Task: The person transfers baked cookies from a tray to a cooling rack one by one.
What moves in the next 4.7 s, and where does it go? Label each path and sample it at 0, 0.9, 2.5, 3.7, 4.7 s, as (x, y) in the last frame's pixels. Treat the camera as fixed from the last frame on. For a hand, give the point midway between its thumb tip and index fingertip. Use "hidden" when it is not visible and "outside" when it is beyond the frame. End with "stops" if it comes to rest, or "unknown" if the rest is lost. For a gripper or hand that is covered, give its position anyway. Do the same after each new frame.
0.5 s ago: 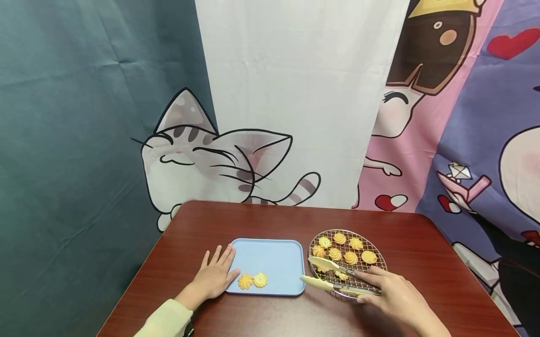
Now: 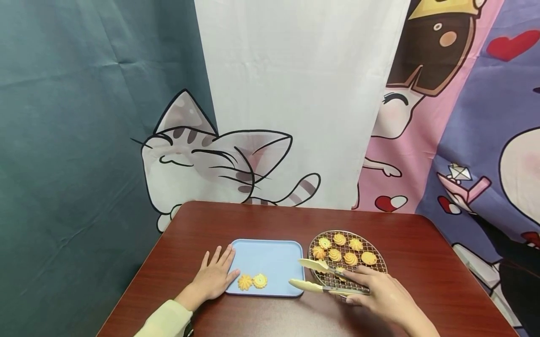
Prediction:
metal tongs with yellow tips: (337, 281) (322, 282) (298, 280) (296, 278) (309, 275)
pale yellow swirl cookie: (260, 281) (260, 281) (260, 281) (262, 278) (271, 272)
right hand: (344, 287) (328, 289) (301, 286) (299, 284) (311, 282)

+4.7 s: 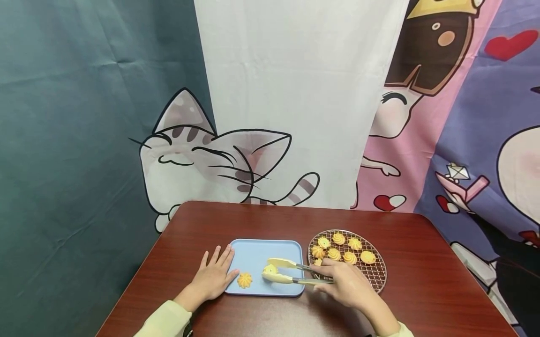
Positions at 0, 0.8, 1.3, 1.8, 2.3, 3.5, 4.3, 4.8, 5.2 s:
metal tongs with yellow tips: (308, 274) (328, 276) (340, 277) (348, 277) (372, 282) (395, 288) (394, 291) (381, 291) (360, 288)
pale yellow swirl cookie: (270, 271) (289, 270) (305, 266) (312, 265) (335, 266) (358, 270) (358, 276) stops
right hand: (310, 281) (334, 284) (344, 284) (353, 285) (379, 293) (404, 300) (403, 304) (390, 304) (368, 296)

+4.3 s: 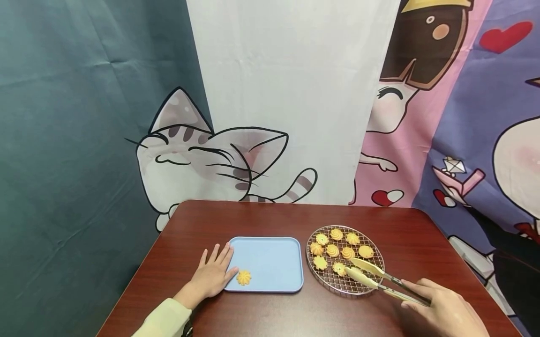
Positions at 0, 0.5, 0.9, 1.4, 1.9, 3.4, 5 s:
metal tongs with yellow tips: (392, 286) (379, 286) (358, 283) (343, 279) (320, 275) (288, 271) (292, 272)
golden star-shaped cookie: (244, 277) (244, 277) (244, 277) (244, 277) (244, 277) (244, 277) (254, 270)
right hand: (401, 298) (388, 298) (366, 291) (345, 284) (324, 281) (290, 276) (296, 277)

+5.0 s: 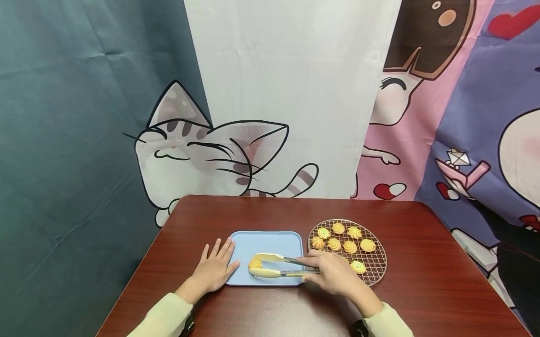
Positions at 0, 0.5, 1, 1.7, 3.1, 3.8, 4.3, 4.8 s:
metal tongs with yellow tips: (294, 267) (311, 267) (334, 268) (362, 272) (408, 278) (414, 281) (414, 279) (413, 273)
golden star-shaped cookie: (256, 265) (272, 262) (292, 258) (320, 256) (366, 258) (371, 260) stops
right hand: (298, 272) (316, 273) (339, 275) (368, 280) (421, 293) (426, 294) (426, 293) (425, 284)

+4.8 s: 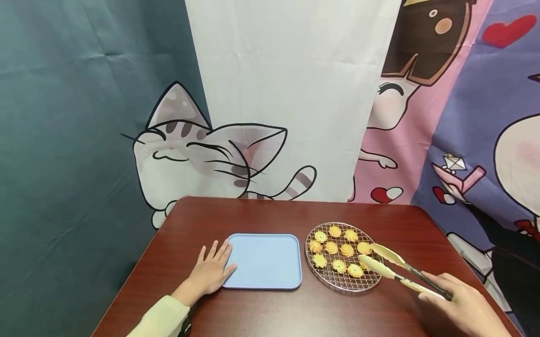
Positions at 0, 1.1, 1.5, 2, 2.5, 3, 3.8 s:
metal tongs with yellow tips: (410, 276) (419, 263) (428, 262) (427, 263) (426, 265) (425, 268) (427, 271)
right hand: (422, 288) (431, 268) (438, 268) (436, 271) (433, 273) (432, 280) (429, 271)

